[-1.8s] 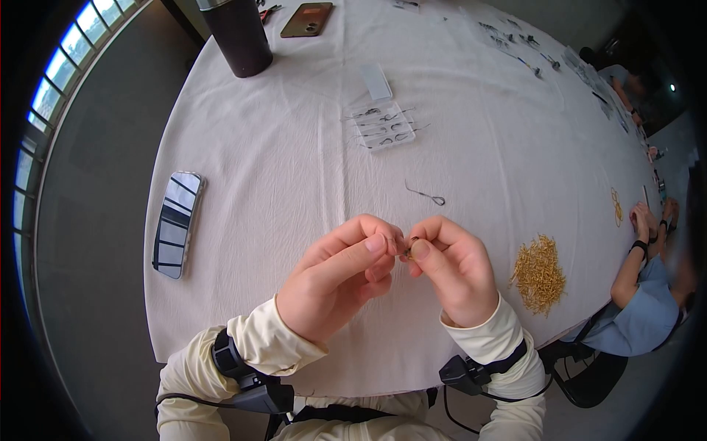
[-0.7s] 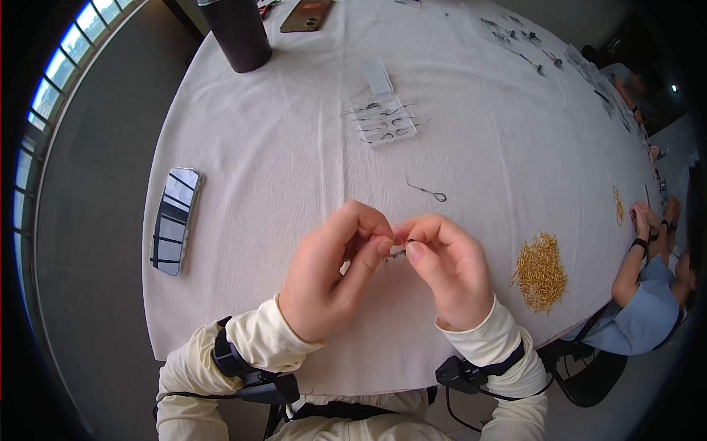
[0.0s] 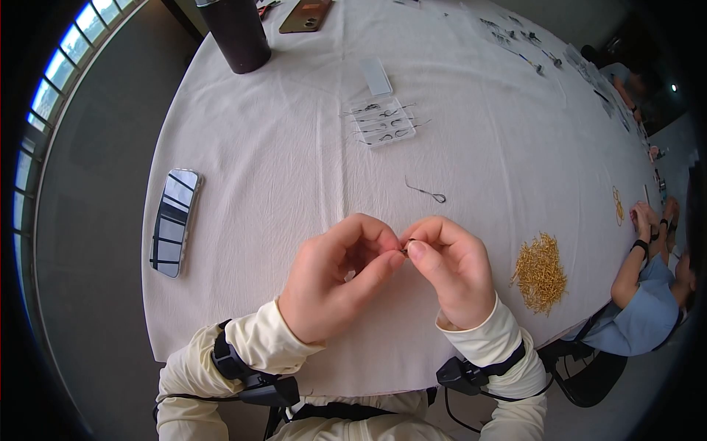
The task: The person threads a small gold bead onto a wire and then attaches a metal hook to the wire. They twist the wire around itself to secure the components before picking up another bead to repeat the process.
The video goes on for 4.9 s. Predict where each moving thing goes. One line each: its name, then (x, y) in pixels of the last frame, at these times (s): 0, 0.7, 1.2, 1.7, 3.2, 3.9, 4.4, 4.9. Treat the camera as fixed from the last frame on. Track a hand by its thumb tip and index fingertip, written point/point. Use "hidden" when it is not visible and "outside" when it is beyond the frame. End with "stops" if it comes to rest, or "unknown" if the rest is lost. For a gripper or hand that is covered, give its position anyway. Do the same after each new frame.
dark wire leader with gold connector: (404, 251) (401, 249) (409, 252) (413, 252) (414, 256) (418, 263) (395, 246) (383, 245)
left hand: (395, 261)/(388, 252) (389, 249)/(388, 245) (394, 256)/(396, 248) (398, 258)/(401, 244) (391, 264)/(397, 258) (392, 273)/(405, 267) (380, 257)/(384, 244) (363, 255)/(368, 244)
right hand: (411, 247)/(407, 245) (406, 247)/(403, 248) (412, 249)/(421, 245) (415, 256)/(429, 253) (420, 264)/(429, 263) (420, 274)/(430, 263) (420, 289)/(401, 251) (413, 286)/(392, 256)

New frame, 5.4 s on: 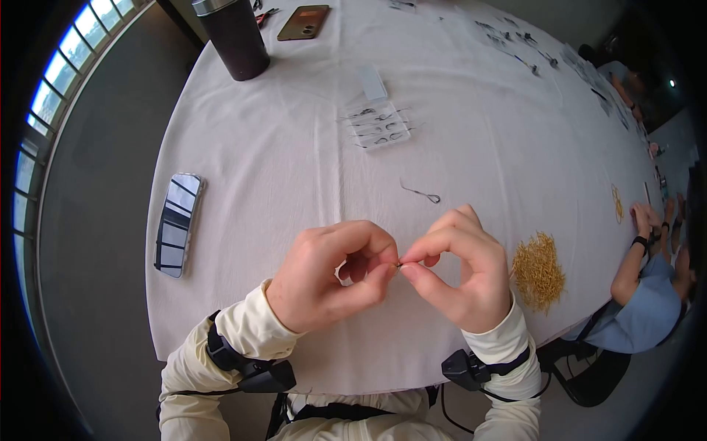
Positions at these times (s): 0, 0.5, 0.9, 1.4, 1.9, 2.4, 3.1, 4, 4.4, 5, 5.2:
dark wire leader with gold connector: (399, 265) (417, 252) (414, 249) (413, 243) (410, 240) (394, 242) (421, 245) (419, 242) (415, 235) stops
left hand: (379, 271)/(377, 267) (387, 262)/(387, 260) (393, 258)/(392, 253) (378, 248)/(379, 233) (371, 249)/(379, 229) (361, 229)/(383, 213) (392, 227)/(421, 204) (381, 220)/(394, 189) (375, 215)/(390, 185) (378, 221)/(394, 184) (380, 222)/(396, 186)
right hand: (410, 266)/(413, 261) (436, 237)/(432, 241) (440, 230)/(434, 235) (440, 232)/(433, 237) (438, 227)/(436, 233) (412, 252)/(411, 241) (439, 235)/(430, 230) (411, 258)/(414, 239) (419, 250)/(415, 233) (410, 252)/(427, 238) (415, 250)/(427, 243)

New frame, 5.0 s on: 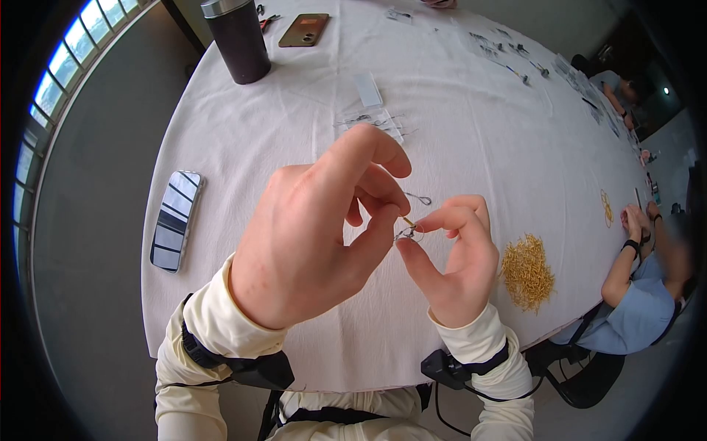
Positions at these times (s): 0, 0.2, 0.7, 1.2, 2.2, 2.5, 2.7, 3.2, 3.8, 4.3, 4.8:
left hand: (375, 210)/(390, 175) (377, 211)/(392, 177) (378, 212)/(393, 177) (380, 206)/(395, 175) (380, 220)/(406, 186) (378, 216)/(402, 182) (379, 214)/(399, 181) (378, 210)/(398, 176) (385, 200)/(400, 172) (384, 200)/(403, 180) (386, 215)/(404, 187)
right hand: (403, 245)/(420, 230) (408, 243)/(420, 236) (413, 247)/(422, 238) (420, 246)/(427, 235) (423, 243)/(422, 233) (418, 252)/(422, 238) (405, 255)/(415, 238) (408, 252)/(417, 244) (413, 254)/(420, 244) (416, 243)/(421, 230) (432, 238)/(433, 228)

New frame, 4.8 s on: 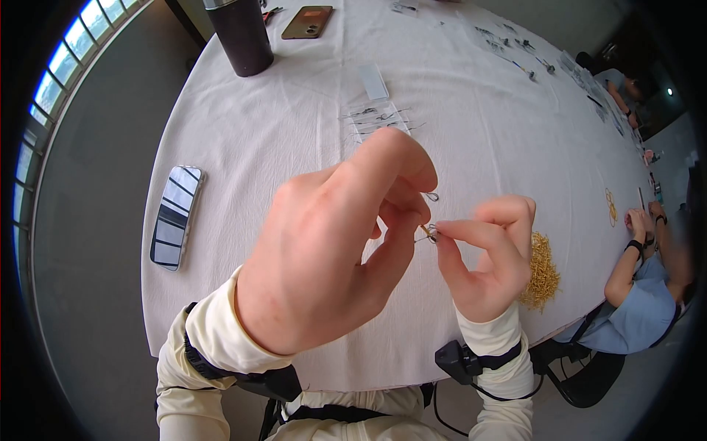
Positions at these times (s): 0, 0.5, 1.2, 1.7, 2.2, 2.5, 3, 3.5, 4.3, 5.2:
dark wire leader with gold connector: (429, 233) (425, 231) (422, 225) (425, 225) (421, 221) (415, 218) (425, 235) (426, 240) hidden hidden
left hand: (396, 215)/(416, 187) (387, 207)/(407, 177) (374, 201)/(397, 174) (378, 201)/(396, 175) (385, 190)/(400, 184) (383, 190)/(395, 177) (389, 208)/(401, 192) (391, 206)/(406, 193) (396, 172)/(400, 139) (367, 180)/(374, 167)
right hand: (440, 237)/(442, 228) (444, 244)/(447, 236) (451, 242)/(455, 236) (463, 240)/(470, 236) (442, 252)/(446, 247) (439, 239)/(438, 214) (416, 256)/(427, 247) (422, 261)/(432, 254) (563, 237)/(565, 238) (554, 236)/(557, 228)

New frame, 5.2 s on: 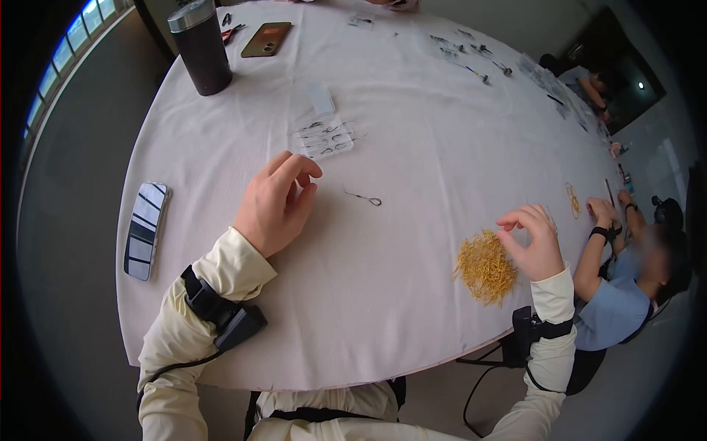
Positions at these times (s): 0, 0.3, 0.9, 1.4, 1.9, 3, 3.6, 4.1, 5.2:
dark looped wire leader: (365, 198) (365, 198) (365, 198) (365, 198) (365, 198) (365, 198) (320, 229) hidden (314, 243)
small gold connector: hidden hidden hidden (348, 241) (308, 226) (303, 218) (307, 222) stops
left hand: (307, 189)/(313, 177) (307, 194)/(313, 181) (308, 194)/(314, 183) (334, 249)/(346, 249) (299, 229)/(308, 227) (300, 222)/(309, 225) (303, 230)/(306, 227) stops
right hand: (503, 232)/(506, 223) (466, 246)/(475, 246) (480, 243)/(484, 241) (358, 244)/(370, 237) (316, 232)/(327, 223) (361, 203)/(361, 192) (324, 229)/(325, 226) unknown

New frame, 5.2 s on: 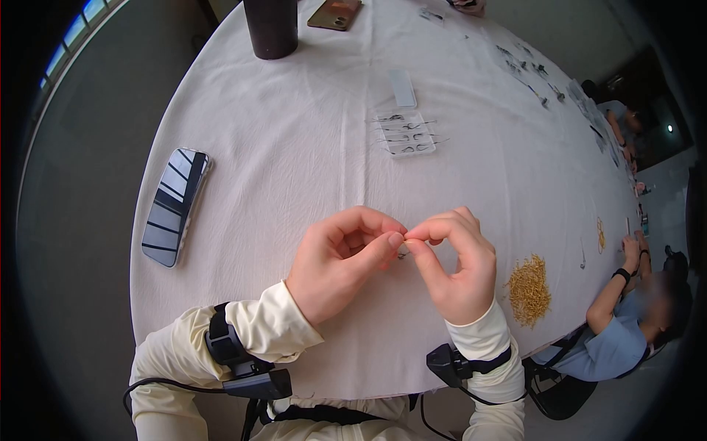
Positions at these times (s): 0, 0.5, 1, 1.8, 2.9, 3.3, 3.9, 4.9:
dark looped wire leader: (402, 252) hidden hidden hidden (397, 252) (398, 255) (409, 272) (407, 248)
small gold connector: (402, 235) (402, 238) (402, 240) (403, 239) hidden hidden (402, 274) (404, 254)
left hand: (397, 238)/(399, 236) (394, 247)/(395, 241) (395, 242)/(392, 242) (395, 243)/(392, 241) (398, 237)/(396, 240) (397, 241)/(394, 244) (401, 250)/(417, 258) (398, 226)/(409, 233)
right hand: (409, 241)/(416, 239) (408, 244)/(415, 240) (416, 241)/(422, 239) (415, 245)/(421, 239) (408, 244)/(412, 234) (409, 242)/(418, 240) (427, 251)/(439, 246) (434, 236)/(441, 220)

